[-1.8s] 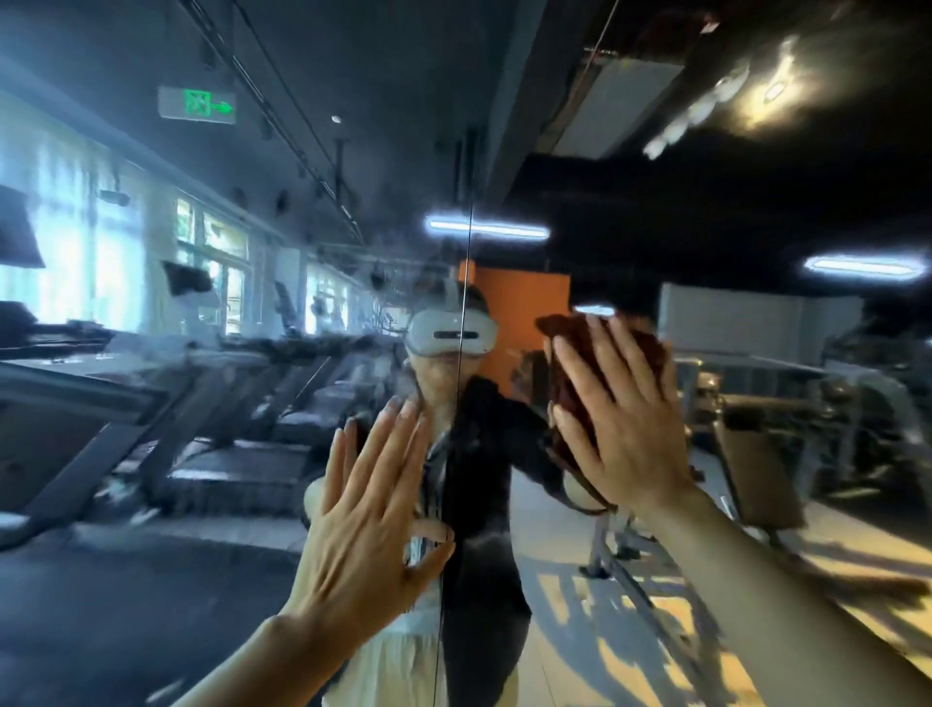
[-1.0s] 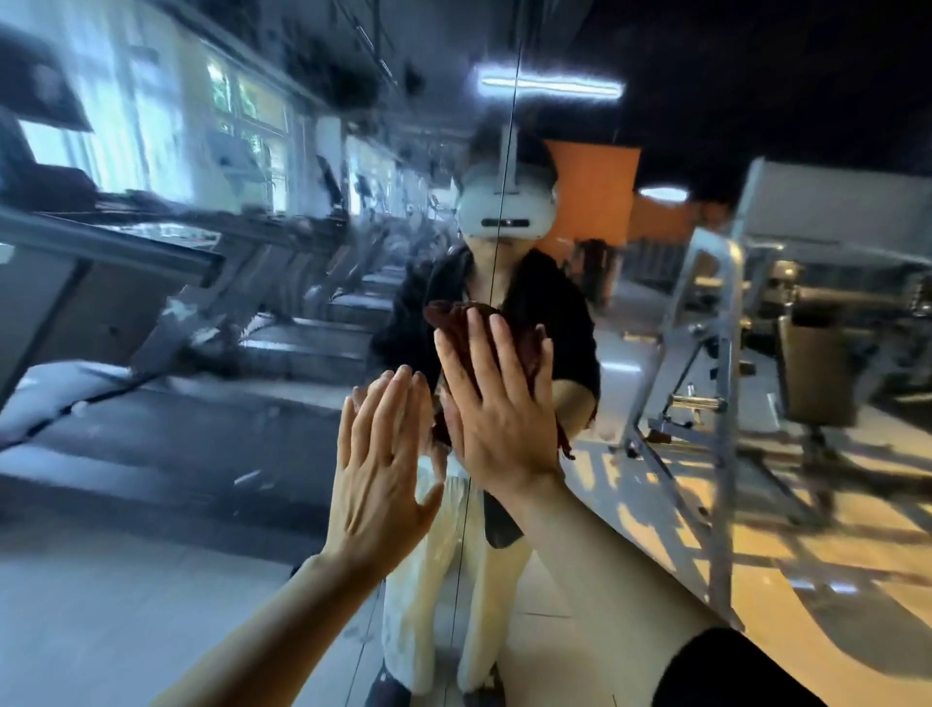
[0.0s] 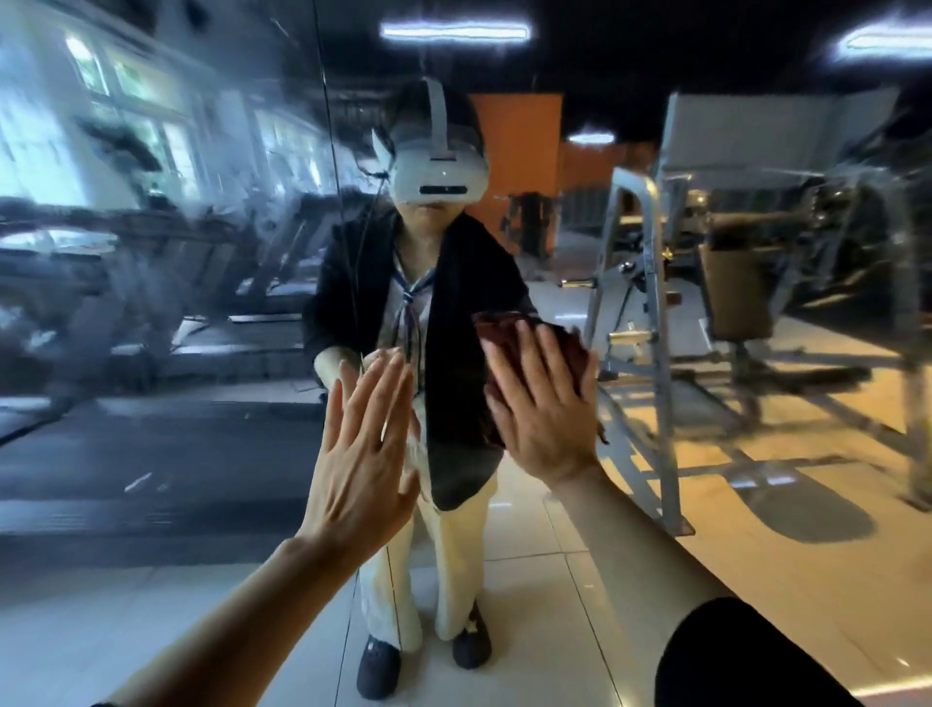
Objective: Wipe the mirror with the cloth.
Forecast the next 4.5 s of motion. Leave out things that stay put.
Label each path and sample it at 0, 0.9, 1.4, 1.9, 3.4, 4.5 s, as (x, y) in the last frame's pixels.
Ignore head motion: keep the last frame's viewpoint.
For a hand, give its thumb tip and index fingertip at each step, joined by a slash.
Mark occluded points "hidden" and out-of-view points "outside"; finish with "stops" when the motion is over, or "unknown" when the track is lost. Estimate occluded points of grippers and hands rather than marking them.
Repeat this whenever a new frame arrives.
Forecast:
dark red cloth: (533, 372) (608, 225) (531, 71) (668, 309) (518, 395) (204, 351)
left hand: (409, 470)/(400, 364) (465, 383)/(449, 294) (446, 264)/(431, 165) (552, 391)/(567, 305) (372, 483)/(343, 397) (84, 469)/(50, 385)
right hand: (494, 387)/(498, 332) (575, 226)/(607, 166) (471, 88)/outside (634, 304)/(672, 272) (484, 404)/(499, 352) (172, 344)/(220, 295)

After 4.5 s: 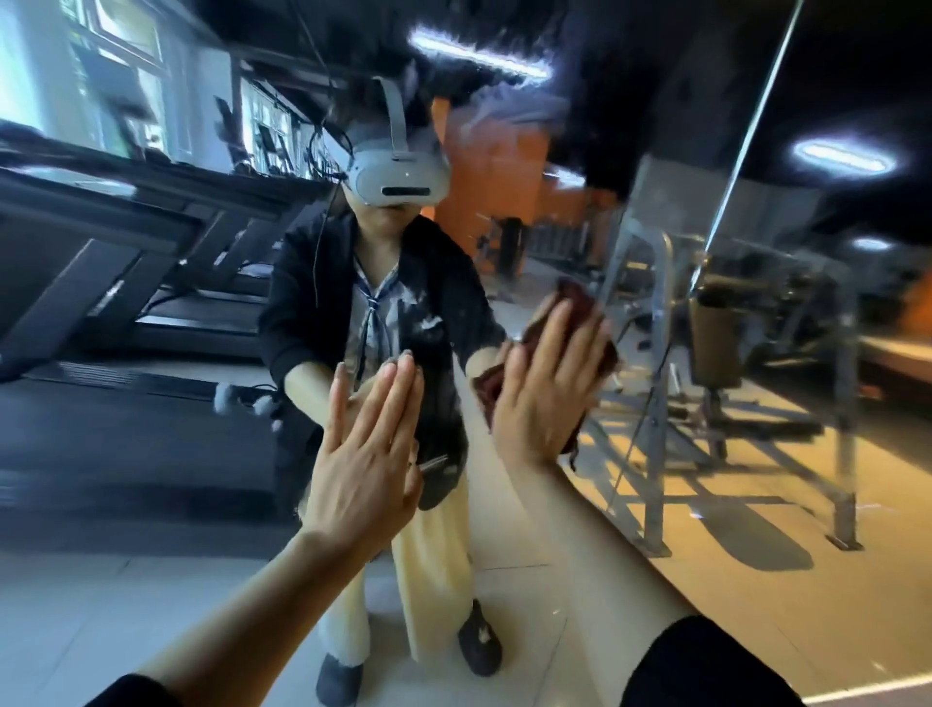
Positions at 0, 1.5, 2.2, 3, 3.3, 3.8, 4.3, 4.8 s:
dark red cloth: (553, 354) (709, 121) (700, 18) outside outside outside outside outside
left hand: (414, 446)/(410, 365) (535, 80)/outside (526, 77)/outside outside outside outside outside outside
right hand: (528, 344)/(573, 308) (695, 83)/(751, 38) outside outside outside outside outside outside

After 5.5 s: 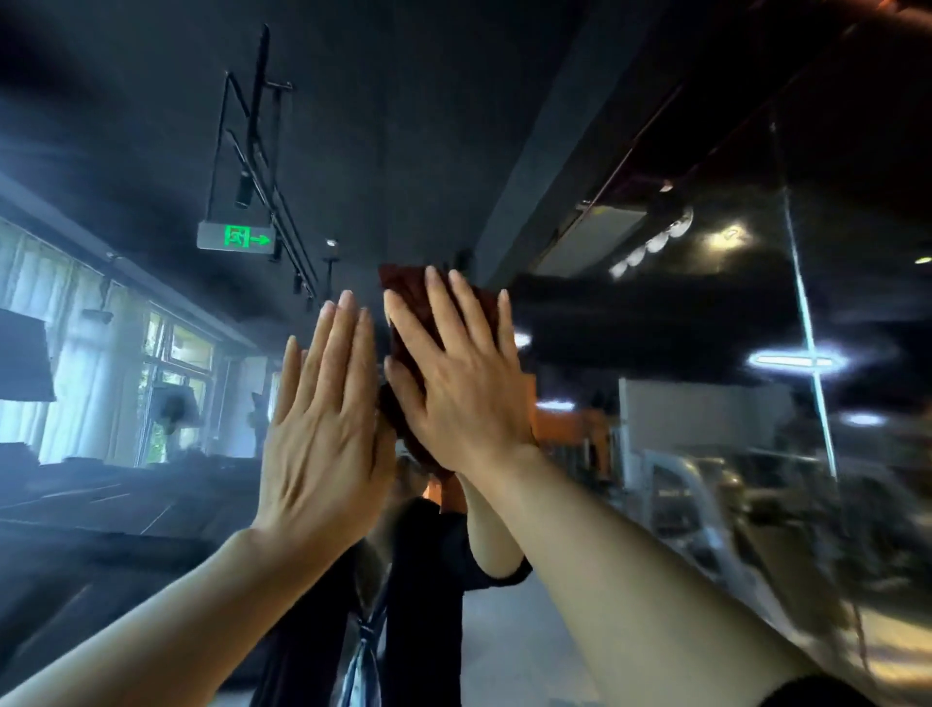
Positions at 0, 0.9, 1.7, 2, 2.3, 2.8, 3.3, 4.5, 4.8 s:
dark red cloth: (441, 343) (640, 447) (535, 493) (711, 526) (732, 592) (349, 646) outside outside outside
left hand: (375, 408)/(356, 317) (473, 565)/(418, 462) (491, 662)/(438, 552) (530, 694)/(486, 585) outside/(427, 645) outside outside outside outside
right hand: (397, 352)/(400, 292) (601, 440)/(625, 385) (489, 515)/(488, 440) (666, 534)/(674, 465) (688, 589)/(710, 528) outside/(295, 613) outside outside outside

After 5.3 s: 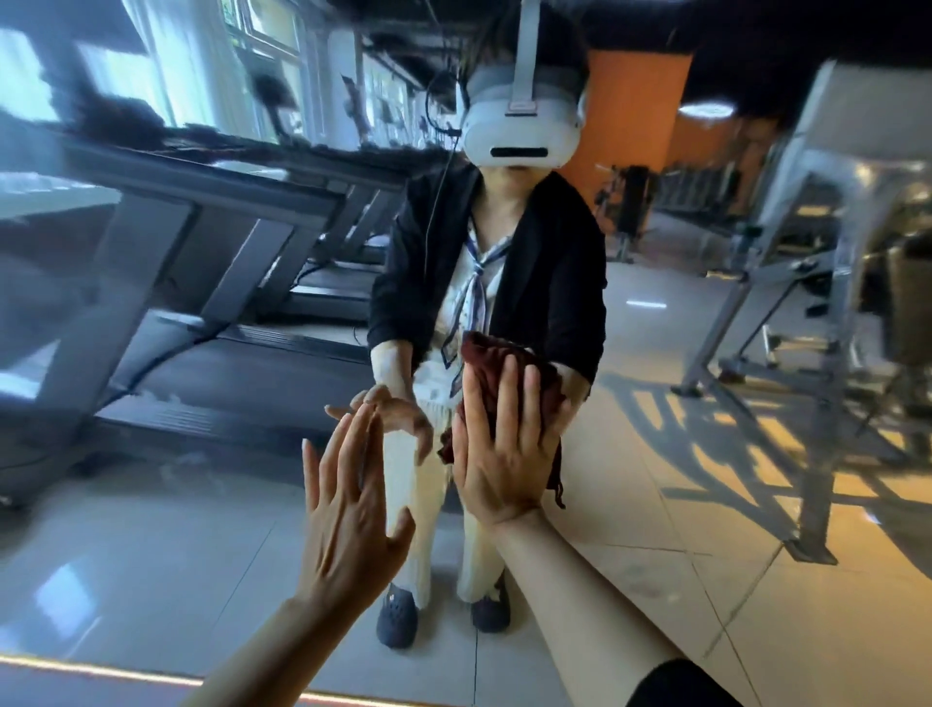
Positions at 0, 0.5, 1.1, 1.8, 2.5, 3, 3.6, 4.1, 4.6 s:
dark red cloth: (510, 391) (309, 349) (427, 380) (501, 565) (569, 635) (329, 562) (321, 295) (411, 439) (527, 386)
left hand: (408, 511)/(371, 410) (287, 493)/(242, 401) (336, 502)/(255, 393) (427, 532)/(465, 527) (588, 581)/(598, 599) (311, 482)/(337, 489) (259, 447)/(220, 399) (310, 480)/(244, 406) (412, 490)/(372, 406)
right hand: (462, 408)/(477, 359) (275, 377)/(261, 325) (390, 403)/(380, 348) (495, 529)/(494, 493) (591, 641)/(595, 580) (335, 561)/(315, 479) (306, 288)/(280, 243) (403, 453)/(365, 435) (521, 384)/(511, 350)

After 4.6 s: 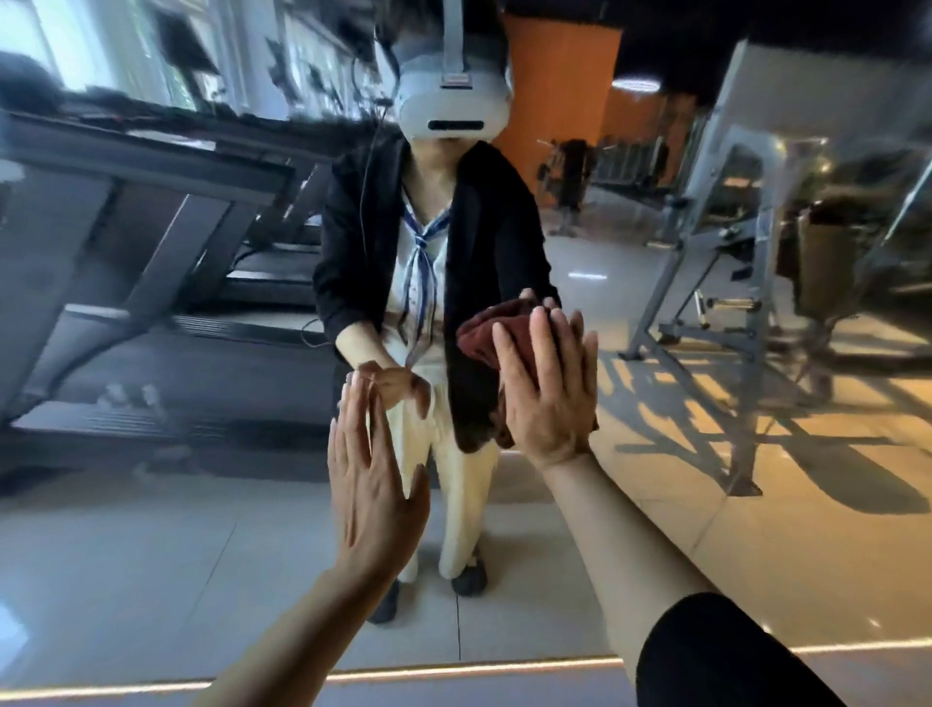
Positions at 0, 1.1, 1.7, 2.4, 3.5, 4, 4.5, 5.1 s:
dark red cloth: (521, 350) (735, 397) (454, 320) (365, 249) outside outside outside outside
left hand: (412, 461)/(367, 381) (560, 501)/(541, 415) (326, 473)/(293, 382) (46, 326)/outside outside outside outside outside
right hand: (514, 350)/(506, 316) (736, 396)/(766, 370) (444, 317)/(455, 271) (358, 232)/(418, 212) outside outside outside outside

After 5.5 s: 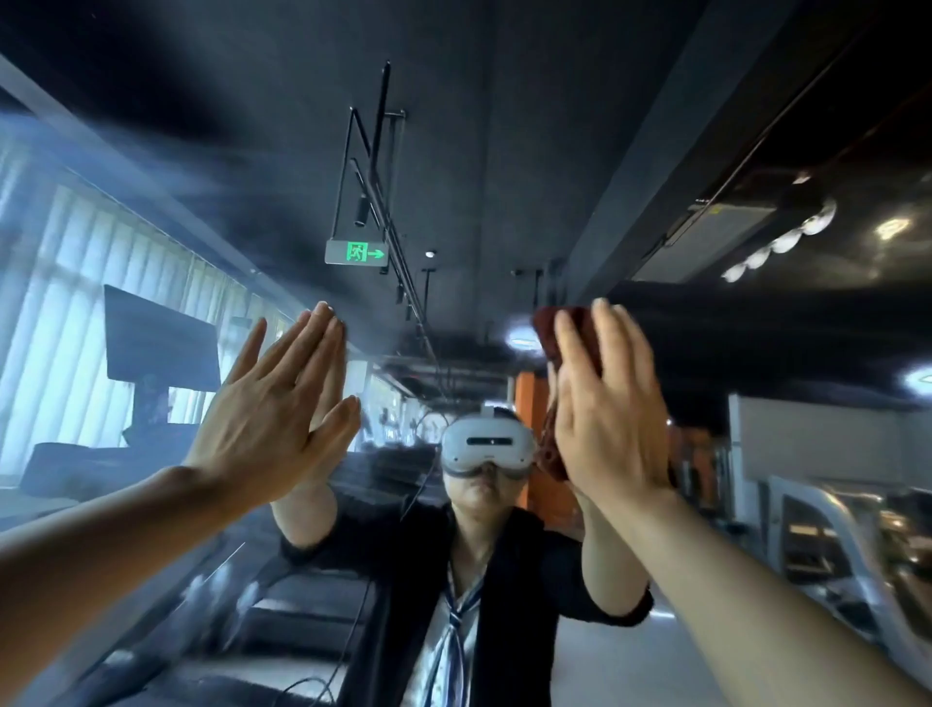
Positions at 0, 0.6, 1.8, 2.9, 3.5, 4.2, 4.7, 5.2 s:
dark red cloth: (582, 372) (408, 271) (101, 311) (420, 355) (268, 420) (239, 481) (237, 558) (257, 586)
left hand: (352, 395)/(330, 321) (167, 358)/(161, 290) (54, 387)/(40, 316) (218, 500)/(245, 423) (81, 550)/(97, 453) (109, 660)/(111, 554) outside/(28, 596) outside
right hand: (575, 364)/(578, 314) (401, 264)/(413, 211) (90, 310)/(97, 260) (408, 341)/(445, 299) (261, 421)/(271, 368) (233, 468)/(243, 421) (214, 563)/(242, 514) (249, 570)/(280, 523)

